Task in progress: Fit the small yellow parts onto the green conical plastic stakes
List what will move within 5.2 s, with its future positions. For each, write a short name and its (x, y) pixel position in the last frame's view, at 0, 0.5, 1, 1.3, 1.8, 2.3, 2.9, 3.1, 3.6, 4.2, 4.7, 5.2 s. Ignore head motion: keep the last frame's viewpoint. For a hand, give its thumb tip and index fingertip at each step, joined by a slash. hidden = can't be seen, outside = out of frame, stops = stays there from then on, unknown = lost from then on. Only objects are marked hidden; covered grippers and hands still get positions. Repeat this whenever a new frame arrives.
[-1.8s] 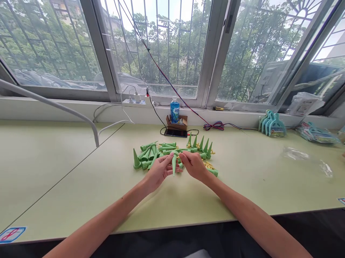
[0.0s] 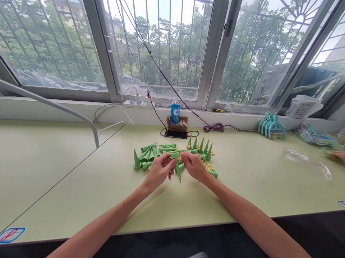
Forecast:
green conical plastic stake: (177, 168) (178, 168) (176, 165) (175, 163) (174, 162) (172, 161) (176, 167) (175, 163) (175, 155) (172, 158) (173, 158) (172, 153)
left hand: (180, 160)/(175, 164) (180, 158)/(174, 165) (176, 154)/(171, 165) (175, 154)/(170, 165) (173, 153)/(170, 167) (173, 152)/(173, 166) (177, 159)/(174, 161) (176, 159)/(175, 156) (171, 150)/(173, 166) (172, 152)/(175, 168) (173, 153)/(178, 171) (179, 160)/(173, 168)
right hand: (181, 154)/(186, 164) (183, 151)/(182, 156) (184, 150)/(191, 162) (182, 151)/(183, 153) (179, 156)/(175, 154) (179, 156)/(177, 158) (180, 156)/(182, 163) (180, 156)/(183, 163) (181, 153)/(181, 159) (179, 157)/(176, 159) (180, 156)/(178, 158) (180, 156)/(180, 159)

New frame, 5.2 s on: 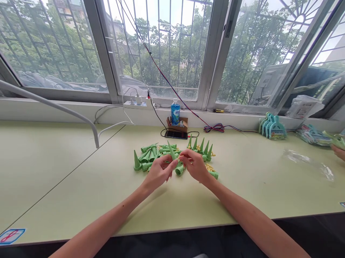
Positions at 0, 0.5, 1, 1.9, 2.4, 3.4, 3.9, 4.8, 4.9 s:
green conical plastic stake: (172, 153) (174, 155) (174, 156) (175, 157) (176, 156) (176, 165) (176, 164) (175, 158) (174, 157)
left hand: (179, 160)/(174, 168) (179, 162)/(176, 164) (178, 161)/(175, 164) (176, 160)/(177, 160) (175, 153)/(174, 159) (176, 156)/(173, 158) (178, 161)/(174, 157) (170, 149)/(173, 170) (171, 150)/(171, 174)

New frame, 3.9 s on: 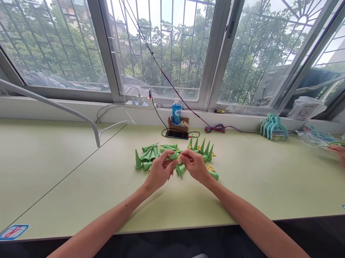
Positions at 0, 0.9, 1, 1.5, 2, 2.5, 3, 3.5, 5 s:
green conical plastic stake: (176, 163) (176, 158) (175, 157) (173, 158) (177, 162) (174, 156) (177, 154) (177, 160) (176, 157)
left hand: (179, 160)/(175, 157) (171, 149)/(173, 170) (171, 150)/(172, 174) (172, 151)/(179, 172) (176, 154)/(178, 167) (180, 162)/(178, 163) (178, 158)/(175, 157) (176, 153)/(176, 167) (179, 161)/(177, 154)

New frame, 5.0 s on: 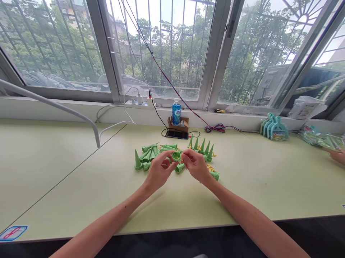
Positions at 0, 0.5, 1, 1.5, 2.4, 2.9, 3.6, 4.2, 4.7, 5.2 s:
left hand: (179, 162)/(177, 155) (174, 151)/(174, 161) (178, 156)/(175, 163) (179, 157)/(176, 161) (178, 159)/(176, 157) (175, 153)/(178, 169) (178, 158)/(176, 169) (182, 161)/(178, 163) (175, 154)/(177, 162) (174, 152)/(181, 167)

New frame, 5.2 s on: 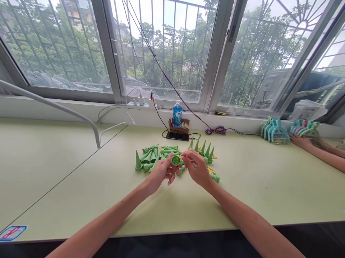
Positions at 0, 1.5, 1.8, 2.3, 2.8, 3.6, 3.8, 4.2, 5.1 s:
green conical plastic stake: (176, 160) (177, 157) (176, 156) (177, 158) (176, 160) (179, 164) (180, 166) (179, 162) (177, 163)
left hand: (175, 154)/(181, 169) (181, 163)/(181, 160) (179, 161)/(178, 157) (177, 156)/(177, 162) (177, 156)/(172, 162) (178, 157)/(174, 162) (180, 161)/(174, 159) (181, 163)/(176, 158) (172, 153)/(178, 177)

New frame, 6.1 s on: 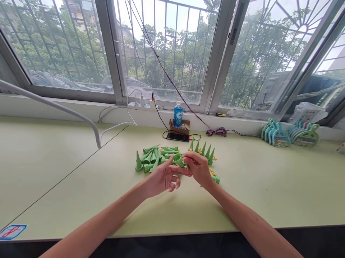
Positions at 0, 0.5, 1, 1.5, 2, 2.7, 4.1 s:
left hand: (175, 156)/(185, 173) (174, 154)/(186, 170) (172, 153)/(184, 168) (175, 156)/(186, 171) (184, 167)/(181, 172) (183, 169)/(182, 162) (179, 165)/(184, 155)

